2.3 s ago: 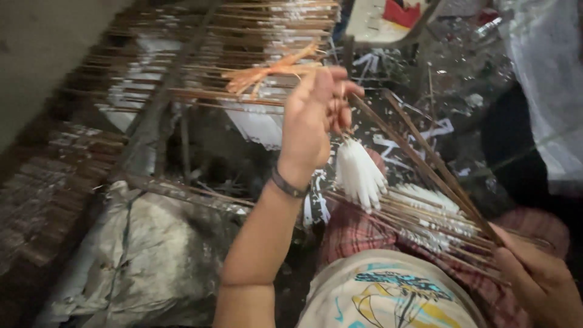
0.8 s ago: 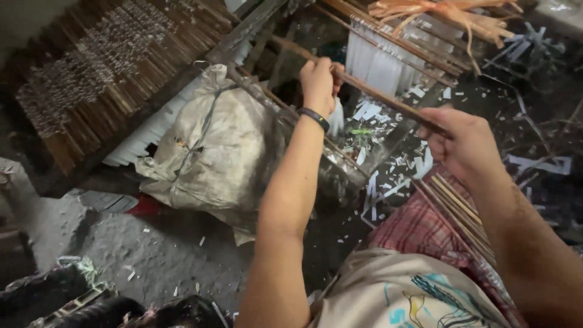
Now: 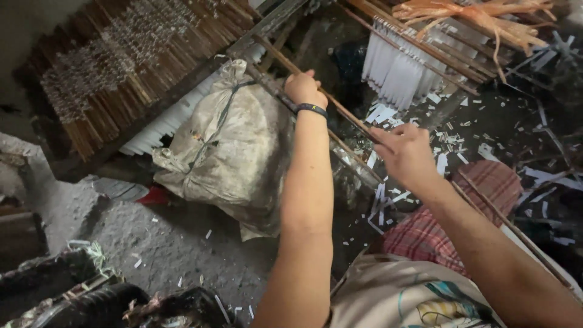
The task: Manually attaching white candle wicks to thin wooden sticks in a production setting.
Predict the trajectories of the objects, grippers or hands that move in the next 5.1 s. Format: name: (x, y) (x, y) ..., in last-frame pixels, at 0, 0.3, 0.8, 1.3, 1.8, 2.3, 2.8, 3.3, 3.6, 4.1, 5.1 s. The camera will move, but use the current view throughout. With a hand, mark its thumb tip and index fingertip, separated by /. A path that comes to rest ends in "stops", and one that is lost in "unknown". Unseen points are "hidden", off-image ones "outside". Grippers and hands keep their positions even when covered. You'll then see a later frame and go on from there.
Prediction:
pair of wooden sticks: (323, 94) (322, 93) (346, 116) (345, 116) stops
bundle of sticks with white candles: (524, 241) (524, 241) outside (561, 283) outside outside (529, 275) (525, 280) (518, 279) (536, 301) (536, 301)
left hand: (303, 75)/(296, 73) (327, 72)/(297, 63) (329, 68)/(303, 54) (418, 76)/(412, 60) (506, 242)/(515, 222) (534, 240)/(542, 230) (508, 240)/(511, 228) (493, 73)/(488, 74) (487, 55)/(507, 51) outside outside
right hand: (375, 143)/(369, 130) (372, 140)/(367, 130) (485, 177)/(492, 160) outside outside outside unknown

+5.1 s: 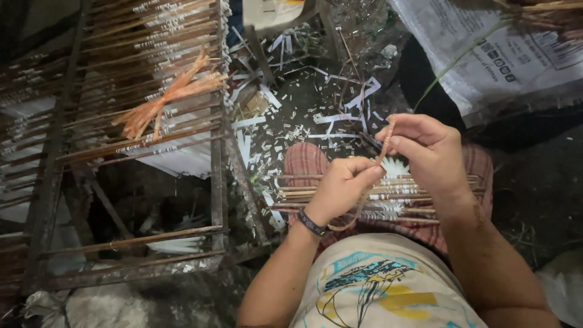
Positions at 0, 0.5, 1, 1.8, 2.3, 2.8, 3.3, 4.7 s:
orange plastic string: (383, 153) (386, 140) (375, 163) (385, 146) (386, 144) (386, 144) (385, 141) (392, 145)
left hand: (380, 169)/(384, 173) (384, 153)/(387, 157) (388, 148)/(393, 159) (386, 151)/(387, 157) (384, 147)/(386, 150) (388, 149)/(389, 149) (380, 151)/(383, 153) (386, 154)/(389, 155)
right hand: (390, 139)/(389, 115) (378, 145)/(388, 122) (383, 146)/(390, 120) (387, 142)/(394, 116) (383, 147)/(390, 123) (381, 147)/(388, 124) (385, 142)/(393, 123) (390, 146)/(396, 126)

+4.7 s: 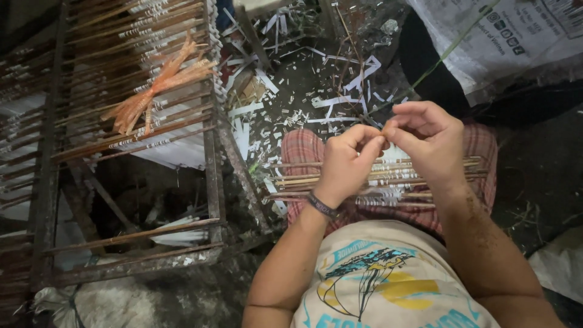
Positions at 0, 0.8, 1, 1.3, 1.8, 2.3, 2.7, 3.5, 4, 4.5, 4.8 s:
orange plastic string: (387, 129) (378, 128) (383, 129) (380, 128) (392, 140) (469, 152) (509, 158) (395, 138) (316, 142) (339, 150) hidden
split strip of orange plastic string: hidden hidden hidden hidden hidden (409, 250) (374, 314) stops
thin wooden stick: hidden hidden hidden hidden hidden hidden (381, 150) (290, 172) (219, 220) (241, 214) (245, 212)
bunch of white candles: hidden hidden hidden hidden hidden hidden hidden (324, 175) (326, 189) (322, 182) (325, 182)
left hand: (381, 139)/(385, 141) (372, 133)/(379, 138) (381, 139)/(385, 140) (379, 137)/(384, 141) (303, 139)/(312, 142) (362, 229)/(384, 230) (391, 170)/(388, 164) (297, 171)/(297, 171) (320, 167)/(314, 170) (328, 168)/(330, 145) (326, 165)/(332, 147)
right hand: (386, 131)/(391, 109) (381, 131)/(388, 108) (381, 131)/(387, 109) (379, 134)/(385, 112) (446, 124)/(454, 106) (549, 162)/(553, 161) (541, 138)/(551, 133) (391, 98)/(398, 84) (313, 133)/(315, 121) (340, 154)/(343, 119) (351, 163)/(345, 153)

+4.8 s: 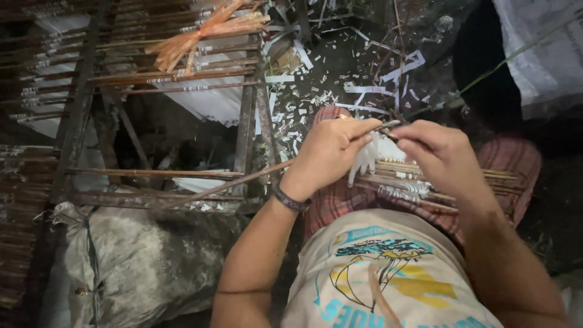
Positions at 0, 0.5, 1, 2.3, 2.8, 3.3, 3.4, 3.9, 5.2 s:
orange plastic string: hidden hidden hidden hidden hidden (406, 124) (401, 126) (369, 129) (370, 131)
thin wooden stick: (287, 164) (285, 162) (277, 165) (178, 23) (188, 50) stops
bunch of white candles: (366, 155) (370, 161) (367, 161) (359, 175) (352, 174) (360, 175) (356, 178) (351, 192) (362, 184)
left hand: (372, 138)/(383, 122) (361, 143)/(377, 129) (352, 139)/(337, 144) (263, 71)/(258, 53) (351, 130)/(363, 126) (353, 135)/(367, 138) (349, 134)/(363, 137) (378, 126)/(382, 149) (364, 138)/(370, 137)
right hand: (397, 143)/(393, 131) (381, 142)/(387, 145) (379, 132)/(378, 125) (367, 162)/(364, 163) (379, 138)/(370, 134) (450, 93)/(475, 54) (450, 91)/(456, 75) (365, 134)/(367, 133) (370, 139)/(380, 145)

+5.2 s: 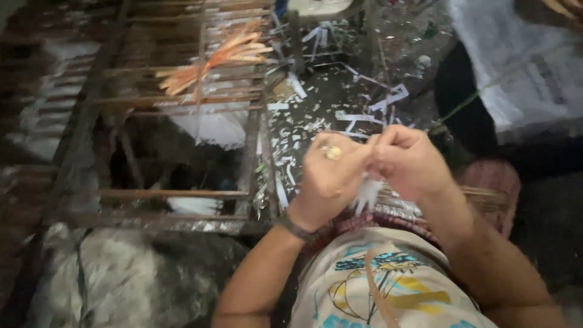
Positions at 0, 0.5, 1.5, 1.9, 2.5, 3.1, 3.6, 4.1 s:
orange plastic string: (373, 146) (383, 151) (412, 126) hidden hidden hidden hidden hidden
bunch of white candles: (367, 193) (399, 191) (390, 196) (356, 202) (324, 207) (338, 206) (336, 209) (328, 207)
left hand: (370, 150)/(376, 149) (394, 149)/(379, 154) (407, 140)/(408, 129) (390, 147)/(382, 115) (315, 196)/(311, 181) (301, 243)/(295, 220) unknown
right hand: (371, 154)/(380, 160) (373, 158)/(366, 151) unknown

